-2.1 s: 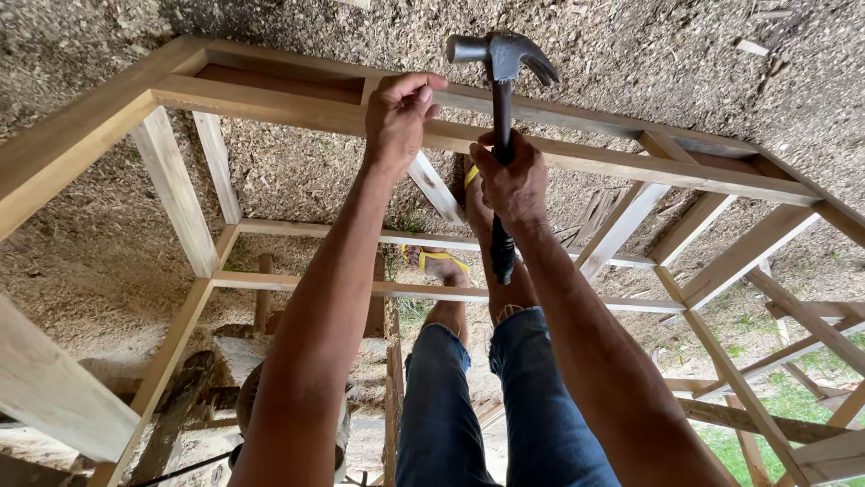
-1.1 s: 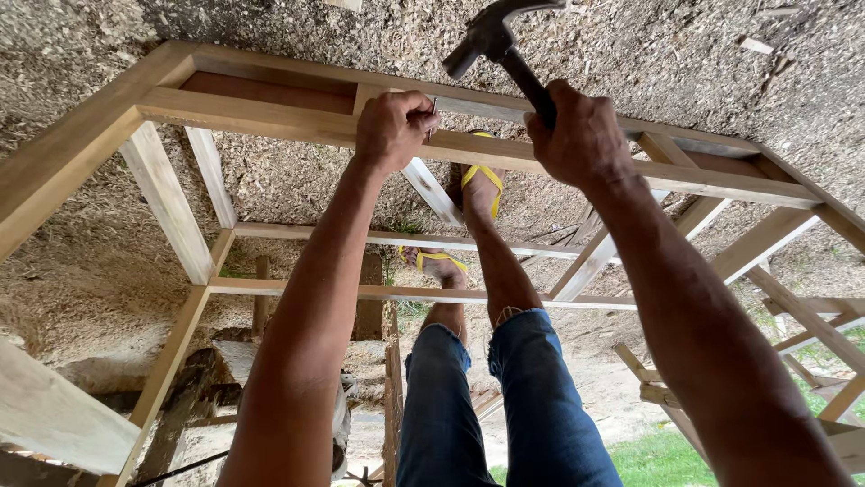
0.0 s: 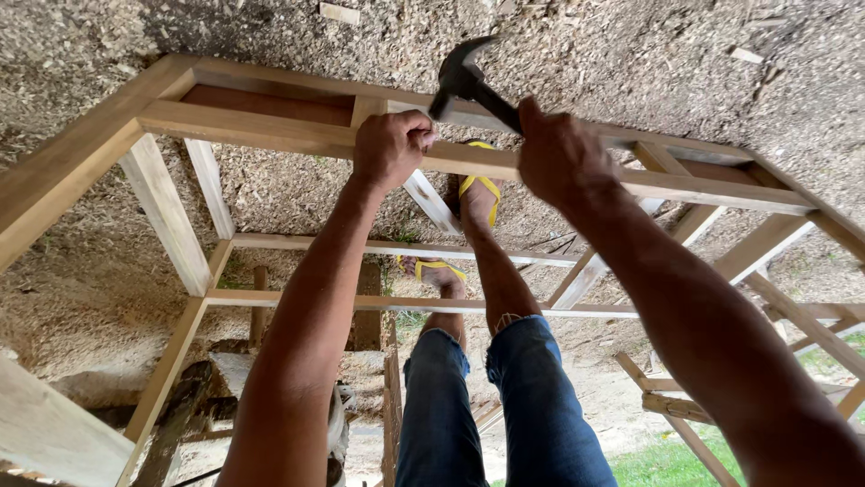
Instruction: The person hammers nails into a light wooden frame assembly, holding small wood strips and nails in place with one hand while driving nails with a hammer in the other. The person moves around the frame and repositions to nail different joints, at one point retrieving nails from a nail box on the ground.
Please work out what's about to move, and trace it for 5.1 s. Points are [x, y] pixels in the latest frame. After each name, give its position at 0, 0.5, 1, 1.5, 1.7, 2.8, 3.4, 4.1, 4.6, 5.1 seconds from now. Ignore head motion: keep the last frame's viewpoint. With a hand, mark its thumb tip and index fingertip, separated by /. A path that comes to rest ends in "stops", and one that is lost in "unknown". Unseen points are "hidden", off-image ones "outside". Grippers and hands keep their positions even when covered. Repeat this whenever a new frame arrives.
black claw hammer: [503, 111] [531, 93] [550, 86] [589, 49] [694, 23] [542, 208] [508, 292] [474, 311] [503, 303] [478, 305]
short pale wood strip with a knot: [430, 200] [430, 200] [430, 200] [430, 200] [430, 200] [469, 229] [431, 293] [424, 343] [423, 337] [443, 347]
thin steel nail: [431, 130] [449, 119] [454, 120] [467, 114] [471, 113] [472, 185] stops
left hand: [429, 124]/[431, 131] [451, 118]/[452, 124] [461, 120]/[456, 127] [475, 112]/[472, 117] [478, 108]/[475, 117] [469, 219]/[454, 214] [409, 297]/[412, 297] [451, 322]/[446, 305] [431, 300]/[430, 289] [448, 294]/[462, 304]
right hand: [531, 122]/[538, 117] [561, 106]/[562, 101] [588, 87]/[584, 80] [613, 54]/[607, 54] outside [521, 207]/[536, 212] [473, 310]/[492, 290] [449, 338]/[457, 322] [487, 314]/[493, 302] [450, 339]/[470, 304]

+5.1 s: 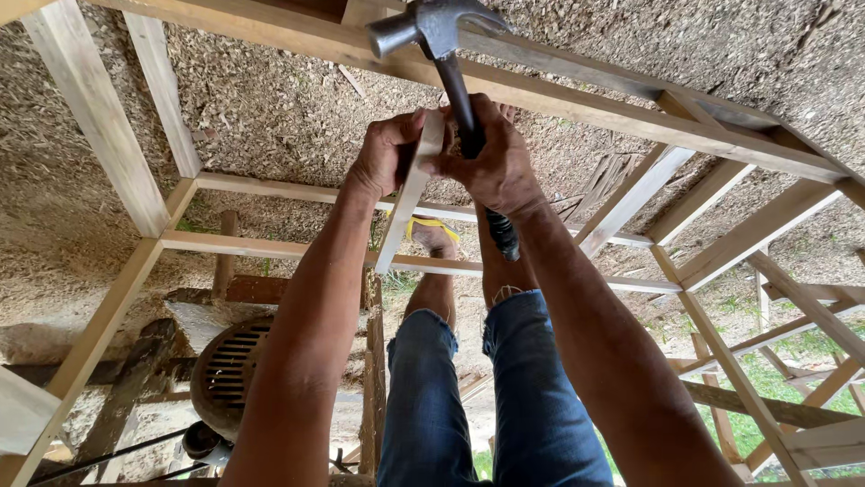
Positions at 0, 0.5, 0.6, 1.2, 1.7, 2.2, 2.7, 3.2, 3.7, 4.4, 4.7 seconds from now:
black claw hammer: [464, 108] [473, 100] [482, 97] [600, 46] outside outside outside outside outside outside outside
short pale wood strip with a knot: [411, 189] [415, 185] [419, 178] [433, 165] [451, 149] [465, 137] [470, 128] [468, 132] [463, 150] stops
left hand: [419, 105]/[440, 133] [431, 106]/[433, 126] [431, 92]/[440, 109] [441, 66]/[461, 85] [482, 49]/[482, 65] [500, 34]/[494, 47] [505, 29]/[495, 42] [505, 35]/[488, 36] [502, 45]/[486, 40] [502, 41]/[488, 41] [499, 48]/[483, 50]
right hand: [421, 166]/[452, 112] [435, 136]/[470, 118] [459, 121]/[481, 112] [575, 64]/[596, 61] outside outside outside outside [650, 7]/outside unknown

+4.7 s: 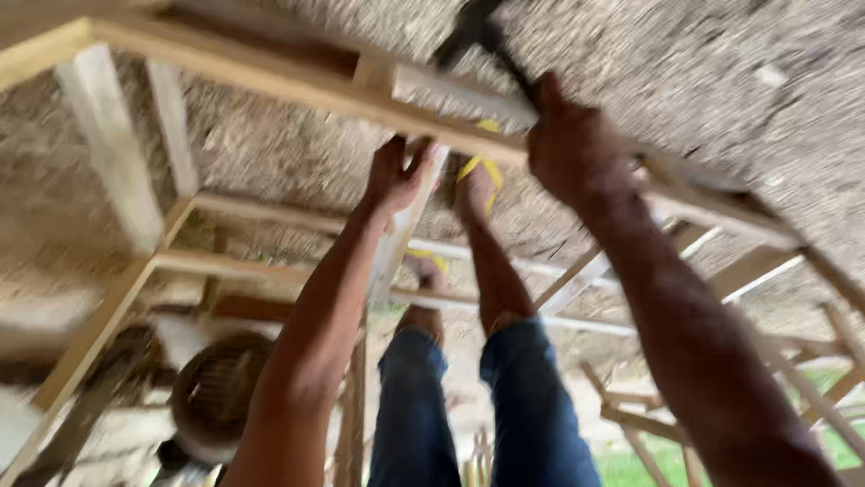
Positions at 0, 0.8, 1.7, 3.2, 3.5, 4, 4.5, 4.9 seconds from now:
black claw hammer: [516, 74] hidden [689, 134] [790, 112] [674, 51] [650, 163] [548, 103] [506, 167]
short pale wood strip with a knot: [407, 223] [401, 223] [409, 222] [425, 218] [419, 223] [416, 222] [413, 229] [408, 234]
left hand: [434, 146]/[425, 141] [436, 145]/[428, 136] [444, 141]/[435, 136] [467, 162]/[462, 150] [466, 157]/[457, 145] [456, 172]/[449, 149] [450, 176]/[444, 158] [434, 157]/[430, 176]

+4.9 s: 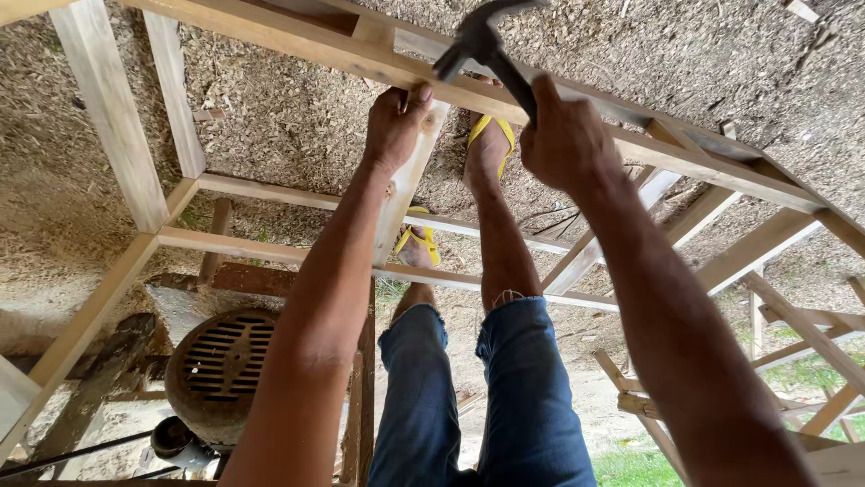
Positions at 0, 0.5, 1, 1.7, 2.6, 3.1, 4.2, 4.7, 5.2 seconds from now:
black claw hammer: [516, 85] [479, 198] [453, 188] [459, 187] [505, 193] [462, 162] [513, 74] [524, 93] [523, 115]
short pale wood strip with a knot: [408, 176] [402, 178] [395, 178] [400, 166] [405, 161] [403, 167] [417, 164] [425, 171] [424, 191]
left hand: [434, 80]/[431, 110] [427, 170]/[396, 156] [417, 180]/[396, 162] [421, 169]/[404, 150] [429, 165]/[414, 151] [437, 166]/[414, 154] [439, 173]/[422, 158] [441, 182]/[425, 166] [436, 134]/[427, 139]
right hand: [535, 127]/[540, 101] [452, 203]/[462, 204] [420, 177]/[422, 173] [428, 155]/[422, 171] [506, 206]/[520, 192] [471, 181]/[482, 171] [542, 94]/[544, 79] [535, 132]/[539, 105] [535, 143]/[538, 127]

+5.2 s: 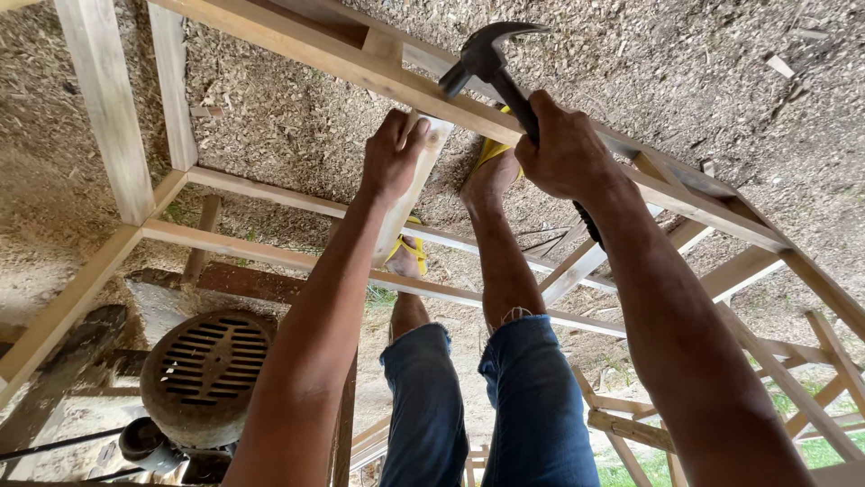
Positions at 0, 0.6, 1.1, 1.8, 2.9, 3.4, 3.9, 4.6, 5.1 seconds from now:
black claw hammer: [520, 108] [518, 107] [512, 105] [518, 117] [506, 143] [512, 169] [506, 177] [501, 187] [501, 189]
short pale wood strip with a knot: [411, 183] [413, 185] [413, 190] [412, 188] [406, 193] [400, 198] [397, 209] [393, 214] [395, 216]
left hand: [428, 123]/[417, 129] [420, 114]/[423, 109] [419, 115]/[420, 111] [450, 154]/[414, 109] [428, 177]/[404, 161] [426, 187]/[407, 174] [422, 199]/[404, 178] [417, 207]/[404, 186] [419, 205]/[410, 190]
right hand: [530, 138]/[535, 122] [534, 144]/[536, 129] [530, 141]/[530, 117] [535, 149]/[539, 127] [506, 170]/[523, 153] [479, 179]/[513, 162] [472, 185]/[508, 169] [467, 193]/[505, 170] [471, 197]/[498, 184]

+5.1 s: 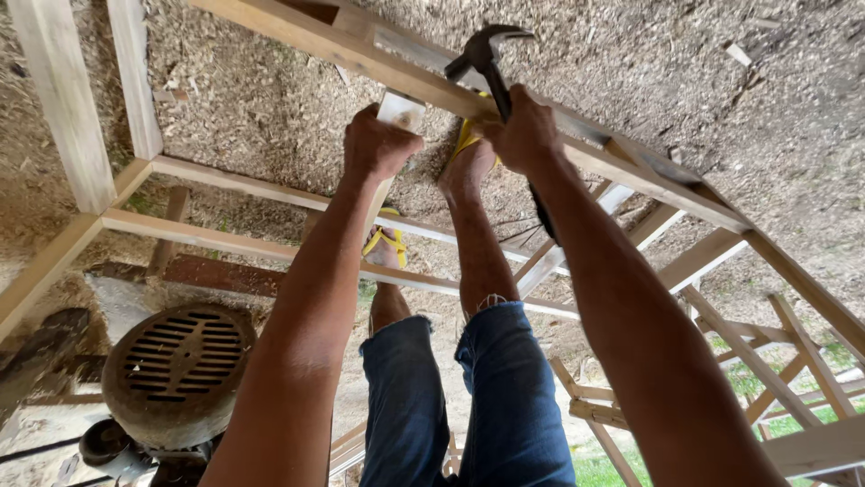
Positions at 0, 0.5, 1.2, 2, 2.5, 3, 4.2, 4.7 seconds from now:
black claw hammer: [504, 106] [498, 69] [494, 97] [503, 118] [499, 132] [551, 133] outside [355, 485]
short pale wood strip with a knot: [387, 152] [391, 155] [392, 159] [391, 164] [394, 166] [390, 172] [310, 399] [310, 399]
left hand: [413, 137]/[402, 122] [412, 139]/[398, 129] [419, 145]/[397, 134] [408, 103]/[401, 126] [412, 108]/[387, 117] [422, 167]/[378, 152] outside [378, 480]/[378, 460]
right hand: [472, 115]/[501, 102] [511, 96]/[509, 71] [496, 129]/[503, 105] [495, 143]/[506, 118] [488, 156]/[502, 133] [524, 159]/[551, 137] outside outside

